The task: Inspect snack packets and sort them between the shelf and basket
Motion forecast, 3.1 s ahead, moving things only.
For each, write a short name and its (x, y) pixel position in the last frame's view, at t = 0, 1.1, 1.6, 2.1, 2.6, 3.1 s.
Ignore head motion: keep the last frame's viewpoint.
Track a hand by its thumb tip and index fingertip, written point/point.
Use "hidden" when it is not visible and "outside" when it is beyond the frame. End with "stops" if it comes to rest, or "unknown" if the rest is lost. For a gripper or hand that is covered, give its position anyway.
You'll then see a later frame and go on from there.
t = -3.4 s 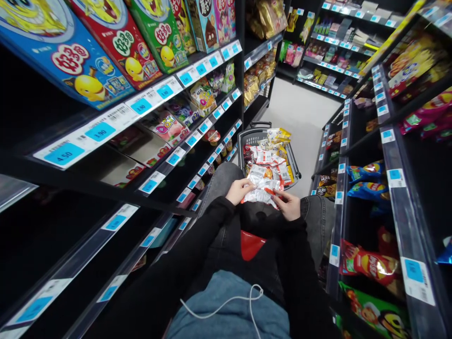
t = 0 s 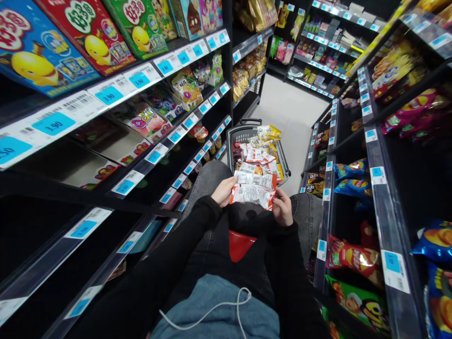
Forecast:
white snack packet with orange-red edges: (254, 190) (253, 197) (252, 200) (253, 199) stops
left hand: (240, 177)/(247, 177) (251, 195)/(252, 192) (249, 203)/(252, 194) (249, 200)/(251, 193) (250, 202)/(252, 192) (250, 192)/(251, 189)
right hand: (273, 198)/(271, 188) (263, 200)/(263, 193) (260, 206)/(256, 196) (261, 203)/(262, 194) (258, 199)/(260, 193) (265, 196)/(261, 196)

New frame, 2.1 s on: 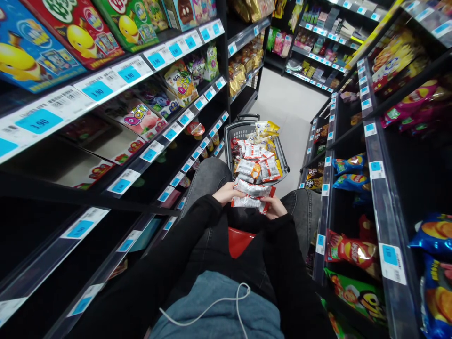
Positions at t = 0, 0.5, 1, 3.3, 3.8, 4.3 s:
white snack packet with orange-red edges: (251, 196) (251, 193) (251, 193) (272, 167) stops
right hand: (259, 200)/(260, 191) (256, 196)/(258, 189) (263, 193)/(259, 192) (261, 179)/(265, 178) (261, 179)/(264, 180) (258, 180)/(262, 181)

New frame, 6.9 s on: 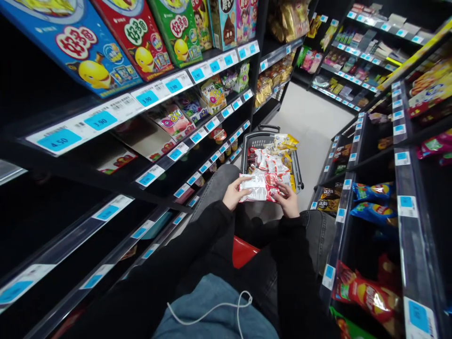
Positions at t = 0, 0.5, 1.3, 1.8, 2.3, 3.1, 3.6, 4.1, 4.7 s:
red and white candy packet: (259, 187) (261, 195) (258, 194) (262, 198) (260, 198) (260, 196) (260, 198) (263, 199) (263, 193)
left hand: (254, 192)/(253, 180) (254, 193)/(255, 188) (252, 190)/(250, 191) (254, 193)/(255, 186) (249, 182)/(259, 187) (250, 187)/(258, 187) (256, 197)/(260, 189) (257, 202)/(261, 194) (258, 196)/(256, 187)
right hand: (272, 194)/(275, 183) (269, 199)/(269, 191) (270, 190)/(275, 193) (276, 193)/(283, 187) (278, 190)/(279, 186) (278, 193)/(277, 185) (269, 194)/(268, 193) (270, 199)/(269, 195) (269, 195)/(271, 189)

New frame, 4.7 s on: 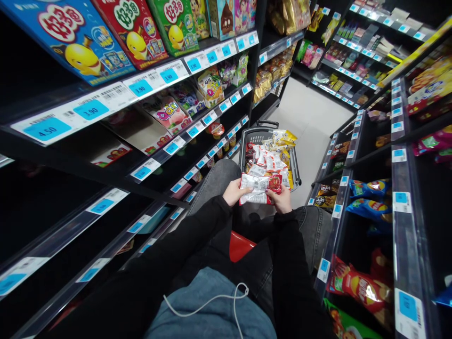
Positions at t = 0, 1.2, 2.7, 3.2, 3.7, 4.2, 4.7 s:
red and white candy packet: (261, 188) (260, 209) (272, 168) stops
red and white candy packet: hidden hidden hidden (117, 140) (244, 193) (233, 189) (230, 196)
left hand: (255, 191)/(253, 182) (258, 210)/(260, 202) unknown
right hand: (266, 190)/(269, 185) (267, 200)/(265, 199) (265, 197)/(265, 196) (254, 186)/(252, 187) (267, 183)/(244, 189) (249, 200)/(254, 176) (244, 204)/(249, 194)

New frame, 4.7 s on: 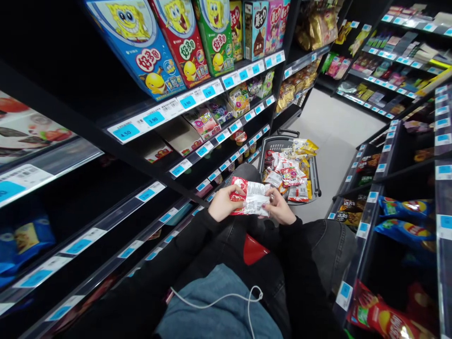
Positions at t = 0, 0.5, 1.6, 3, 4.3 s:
red and white candy packet: (250, 197) (254, 184) (256, 190) (254, 200) (254, 197)
left hand: (246, 203)/(244, 197) (241, 190)/(241, 182) (247, 197)/(247, 183) (243, 192)/(241, 181) (243, 187)/(246, 183)
right hand: (263, 205)/(268, 197) (261, 195)/(265, 195) (270, 196)/(271, 184) (270, 196)/(277, 188) (267, 199)/(266, 195)

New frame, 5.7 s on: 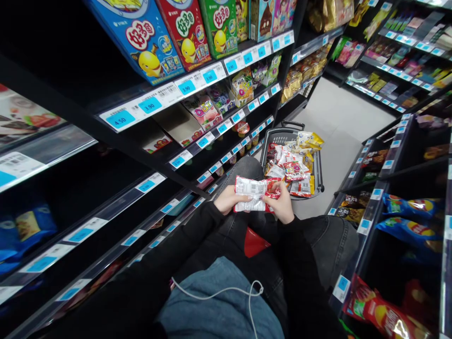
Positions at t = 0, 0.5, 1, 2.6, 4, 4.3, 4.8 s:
red and white candy packet: (257, 195) (258, 198) (277, 194) (288, 164) stops
pink and white candy packet: (206, 112) (206, 112) (206, 112) (203, 101) (250, 183) (251, 200) (266, 175)
left hand: (253, 199)/(255, 191) (252, 195)/(254, 195) (239, 186)/(237, 187) (198, 105)/(202, 98) (244, 192)/(247, 180) (249, 189)/(258, 178) (253, 189)/(250, 169)
right hand: (261, 196)/(270, 190) (269, 199)/(264, 192) (284, 194)/(283, 193) (280, 190)/(281, 189) (263, 193)/(269, 186) (259, 202)/(256, 189) (267, 185)/(266, 175)

